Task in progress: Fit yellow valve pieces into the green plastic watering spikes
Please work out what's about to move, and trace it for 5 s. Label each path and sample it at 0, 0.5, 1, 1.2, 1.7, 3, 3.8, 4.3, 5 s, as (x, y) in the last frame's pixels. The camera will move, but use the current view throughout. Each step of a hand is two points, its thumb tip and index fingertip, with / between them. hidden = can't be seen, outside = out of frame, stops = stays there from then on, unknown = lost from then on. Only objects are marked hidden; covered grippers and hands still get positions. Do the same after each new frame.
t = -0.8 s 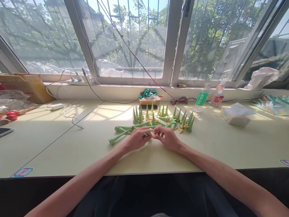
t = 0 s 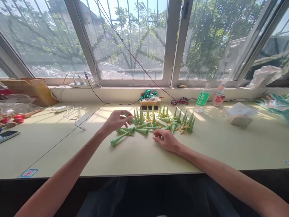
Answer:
green plastic watering spike: (144, 125) (144, 125) (144, 125) (144, 125) (145, 125) (146, 119) (149, 120) stops
left hand: (135, 118)/(132, 118) (134, 118)/(131, 120) (132, 117)/(128, 116) (134, 116)/(130, 121) (142, 126)/(143, 129) (143, 122)/(144, 119) (146, 125)/(151, 116) stops

